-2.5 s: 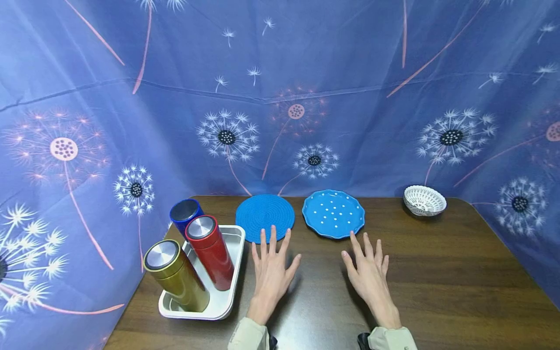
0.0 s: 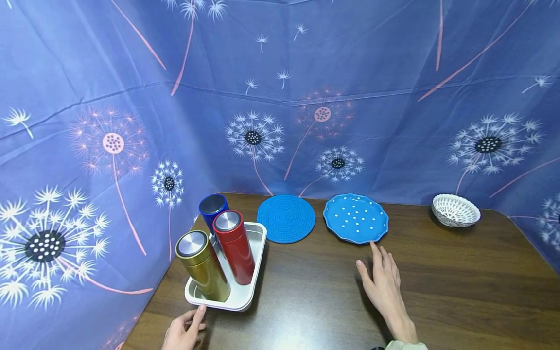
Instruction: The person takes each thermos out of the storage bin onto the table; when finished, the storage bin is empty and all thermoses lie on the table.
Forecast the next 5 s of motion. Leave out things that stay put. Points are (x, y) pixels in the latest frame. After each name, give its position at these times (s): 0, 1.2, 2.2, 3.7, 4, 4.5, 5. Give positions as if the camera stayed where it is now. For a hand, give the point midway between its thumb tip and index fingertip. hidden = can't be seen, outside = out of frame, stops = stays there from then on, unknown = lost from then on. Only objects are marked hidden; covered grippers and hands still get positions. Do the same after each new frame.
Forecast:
red thermos: (235, 247) (235, 247) (235, 247) (237, 248) (240, 246) (252, 230) (285, 218)
left hand: (207, 314) (193, 283) (194, 282) (196, 285) stops

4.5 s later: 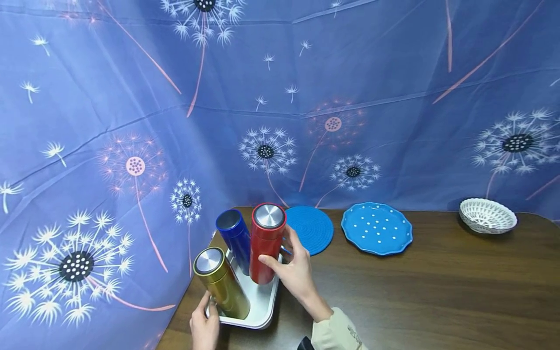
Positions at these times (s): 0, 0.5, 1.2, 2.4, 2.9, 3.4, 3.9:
red thermos: (266, 243) (297, 231) (386, 247) (410, 253) stops
right hand: (274, 241) (306, 230) (396, 245) (423, 250) (423, 249) (431, 261) (433, 282)

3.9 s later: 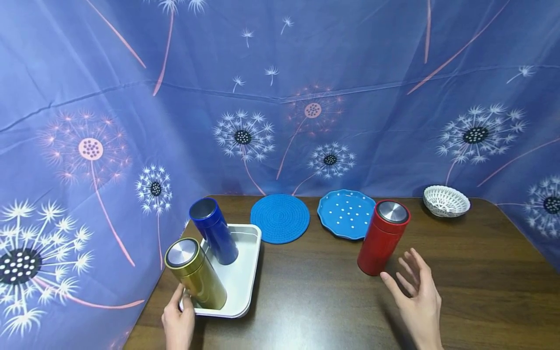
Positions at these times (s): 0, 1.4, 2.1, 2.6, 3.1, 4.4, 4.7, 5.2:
gold thermos: (197, 275) (197, 275) (197, 275) (197, 275) (196, 275) (214, 262) (229, 251) (273, 233)
right hand: (404, 264) (272, 261) (228, 259) (211, 263) (201, 269) (217, 263) (233, 252) (279, 234)

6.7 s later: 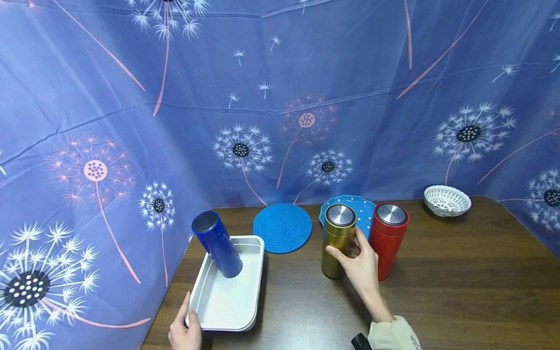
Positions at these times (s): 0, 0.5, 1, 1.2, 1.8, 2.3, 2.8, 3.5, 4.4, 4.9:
right hand: (343, 237) (343, 237) (344, 238) (348, 241) (356, 266) (336, 289) (307, 278) (261, 241) (226, 229) (217, 233)

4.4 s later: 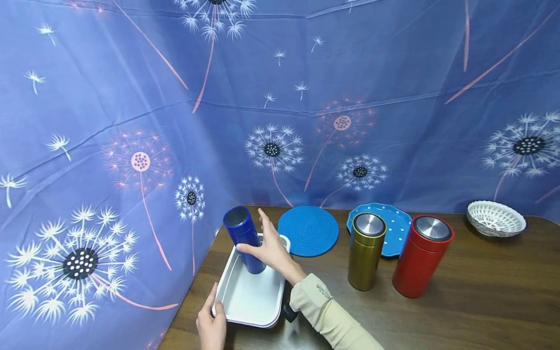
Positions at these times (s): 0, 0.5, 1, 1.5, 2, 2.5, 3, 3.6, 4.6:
blue thermos: (244, 239) (245, 239) (247, 238) (254, 236) (273, 221) (304, 222) (314, 237) (314, 245) (311, 243)
right hand: (254, 227) (245, 230) (247, 231) (255, 226) (277, 215) (305, 221) (318, 233) stops

